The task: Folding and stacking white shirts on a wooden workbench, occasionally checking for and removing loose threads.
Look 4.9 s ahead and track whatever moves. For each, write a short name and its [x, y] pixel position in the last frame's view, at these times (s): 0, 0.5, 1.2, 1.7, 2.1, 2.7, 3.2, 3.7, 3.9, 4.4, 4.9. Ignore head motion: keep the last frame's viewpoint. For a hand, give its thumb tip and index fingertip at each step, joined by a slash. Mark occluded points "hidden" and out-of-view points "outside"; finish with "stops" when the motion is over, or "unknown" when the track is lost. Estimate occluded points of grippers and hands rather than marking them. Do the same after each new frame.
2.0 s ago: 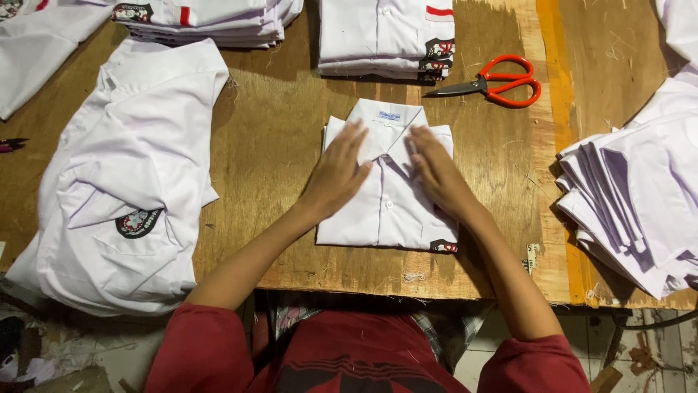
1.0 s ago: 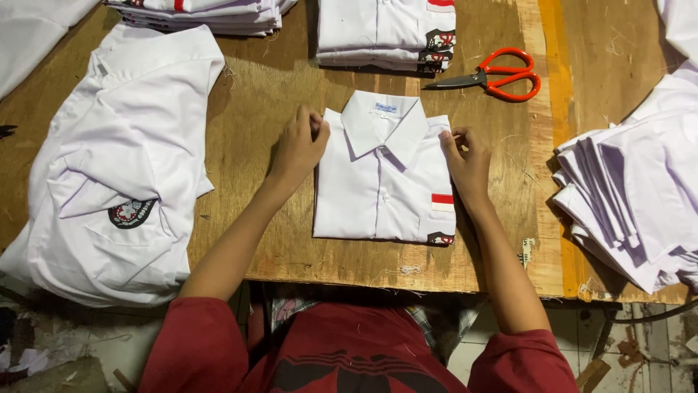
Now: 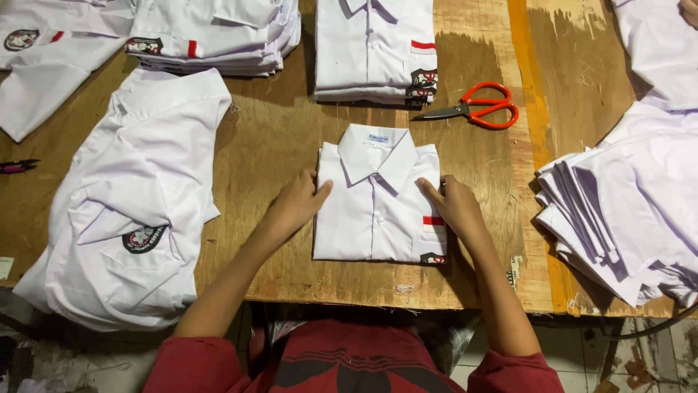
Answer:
folded white shirt: [378, 200] [376, 193] [375, 25] [378, 6] [380, 18] [380, 13] [382, 25] stops
left hand: [335, 183]/[315, 176] [328, 174]/[323, 159] outside outside [330, 1]/outside outside [379, 22]/outside [374, 36]/outside [370, 126]/[373, 86] [368, 212]/[372, 184] [367, 212]/[375, 184]
right hand: [418, 182]/[439, 188] [417, 180]/[423, 165] [428, 0]/outside outside outside [398, 6]/outside [381, 17]/outside [383, 33]/[382, 5] [379, 131]/[372, 107] [382, 203]/[387, 179] [381, 204]/[385, 179]

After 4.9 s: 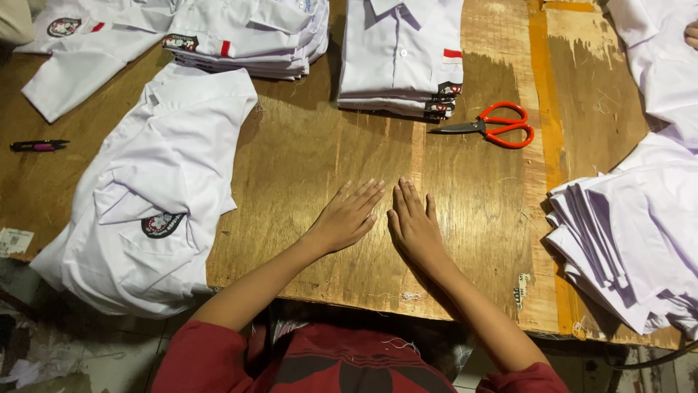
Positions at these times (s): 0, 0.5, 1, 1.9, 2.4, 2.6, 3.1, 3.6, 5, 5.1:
loose white shirt with crest: [155, 191] [155, 191] [155, 191] [174, 191] [225, 196] [259, 202] [355, 214] [349, 227] [386, 250] [389, 251]
left hand: [375, 219]/[385, 192] [372, 218]/[382, 195] [252, 207]/[254, 199] [124, 205]/[120, 217] [263, 193]/[272, 184] [358, 210]/[359, 188] [476, 233]/[481, 209] [399, 270]/[408, 241] [413, 247]/[413, 214] [398, 211]/[396, 209]
right hand: [389, 212]/[395, 188] [389, 213]/[390, 187] [287, 211]/[281, 198] [205, 155]/[206, 158] [280, 125]/[283, 121] [368, 134]/[365, 123] [524, 161]/[528, 154] [454, 203]/[465, 193] [403, 193]/[414, 182] [404, 196]/[415, 183]

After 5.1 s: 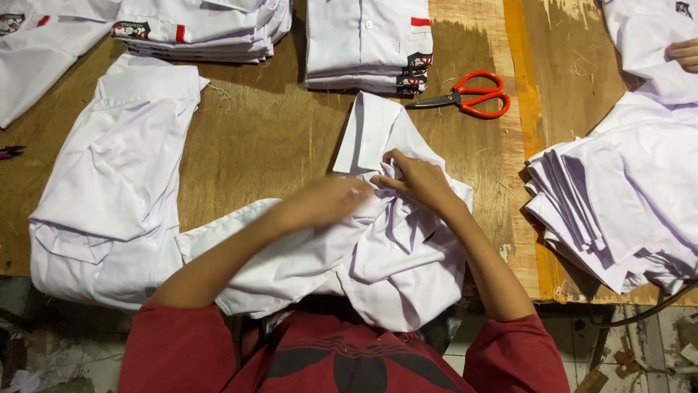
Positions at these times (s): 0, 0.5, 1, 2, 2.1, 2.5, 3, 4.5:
loose white shirt with crest: [369, 235] [367, 227] [368, 222] [348, 214] [348, 214] [354, 213] [389, 172] [372, 190]
left hand: [368, 195]/[369, 192] [351, 134]/[354, 127] [343, 132]/[342, 119] [302, 136]/[324, 142] [294, 127]/[323, 138] [340, 131]/[322, 127] [306, 76]/[300, 58] [249, 148]/[242, 147]
right hand: [377, 179]/[388, 164] [406, 152]/[405, 158] [428, 147]/[423, 152] [417, 177]/[417, 168] [438, 184]/[448, 175] [429, 246]/[444, 255] [490, 151]/[504, 131] [518, 181]/[526, 177]

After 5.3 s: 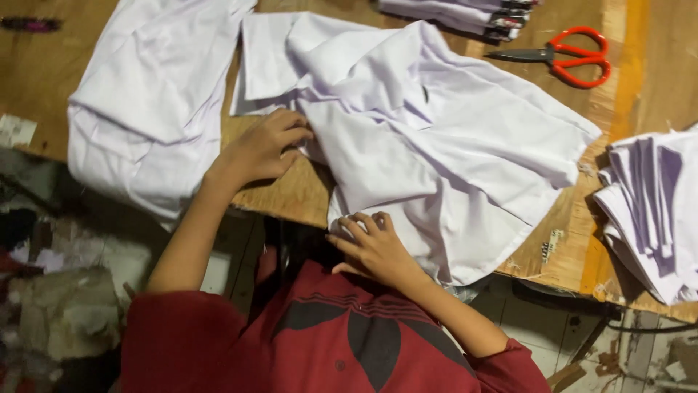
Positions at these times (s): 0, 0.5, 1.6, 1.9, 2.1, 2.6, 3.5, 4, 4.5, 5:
left hand: [299, 156]/[304, 140] [295, 133]/[291, 134] [279, 131]/[277, 141] [301, 151]/[302, 144] [327, 155]/[319, 152] [302, 146]/[313, 122] [301, 119]/[308, 112] [326, 119]/[341, 76] [331, 151]/[327, 61] [392, 115]/[398, 109]
right hand: [330, 270]/[332, 238] [351, 236]/[344, 231] [563, 252]/[556, 246] [596, 232]/[594, 245] [542, 217]/[539, 224] [474, 192]/[477, 171] [498, 156]/[497, 147] [550, 137]/[539, 129] [588, 197]/[564, 155] [487, 166]/[489, 136]

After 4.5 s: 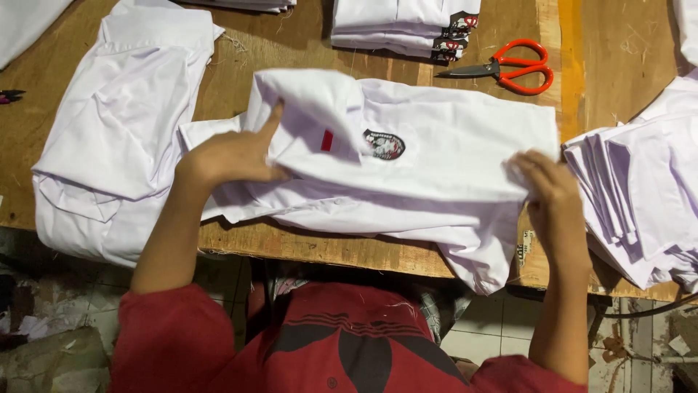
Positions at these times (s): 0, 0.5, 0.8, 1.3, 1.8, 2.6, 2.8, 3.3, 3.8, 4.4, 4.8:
loose white shirt with crest: [387, 169] [386, 173] [386, 168] [387, 161] [388, 159] [385, 155] [383, 156] [383, 155] [383, 155] [381, 154] [378, 152]
left hand: [296, 184]/[282, 100] [350, 142]/[356, 135] [338, 138]/[347, 91] [347, 123]/[318, 74] [374, 148]/[378, 117] [367, 128]/[373, 102] [374, 137]/[383, 119] [368, 144]/[381, 121] [349, 191]/[342, 167] [327, 186]/[334, 177] [302, 176]/[308, 171]
right hand: [548, 194]/[517, 158] [449, 177]/[446, 148] [436, 165]/[438, 139] [444, 158]/[442, 127] [431, 161]/[423, 129] [431, 151]/[431, 122] [395, 163]/[387, 133] [383, 160]/[380, 134] [392, 154]/[384, 132] [358, 178]/[358, 174] [369, 170]/[364, 165]

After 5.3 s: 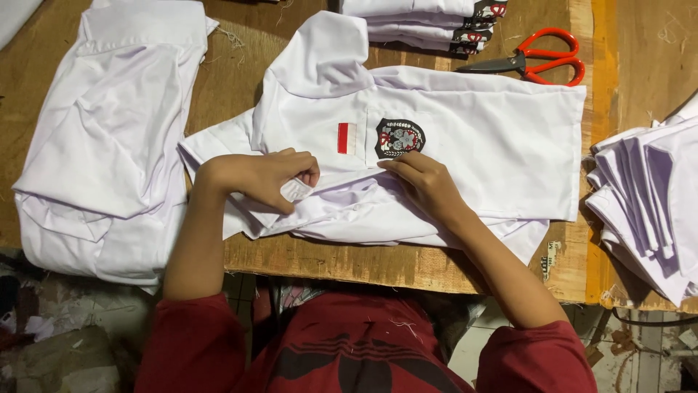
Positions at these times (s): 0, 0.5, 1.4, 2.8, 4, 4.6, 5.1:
left hand: [283, 211]/[302, 188] [298, 183]/[305, 178] [318, 171]/[317, 166] [297, 75]/[282, 69] [295, 119]/[303, 110] [288, 95]/[295, 97] [291, 99]/[296, 104]
right hand: [387, 173]/[382, 167] [394, 170]/[387, 164] [373, 183]/[368, 168] [371, 107]/[376, 97] [357, 146]/[324, 118] [330, 124]/[321, 101] [332, 129]/[324, 98]

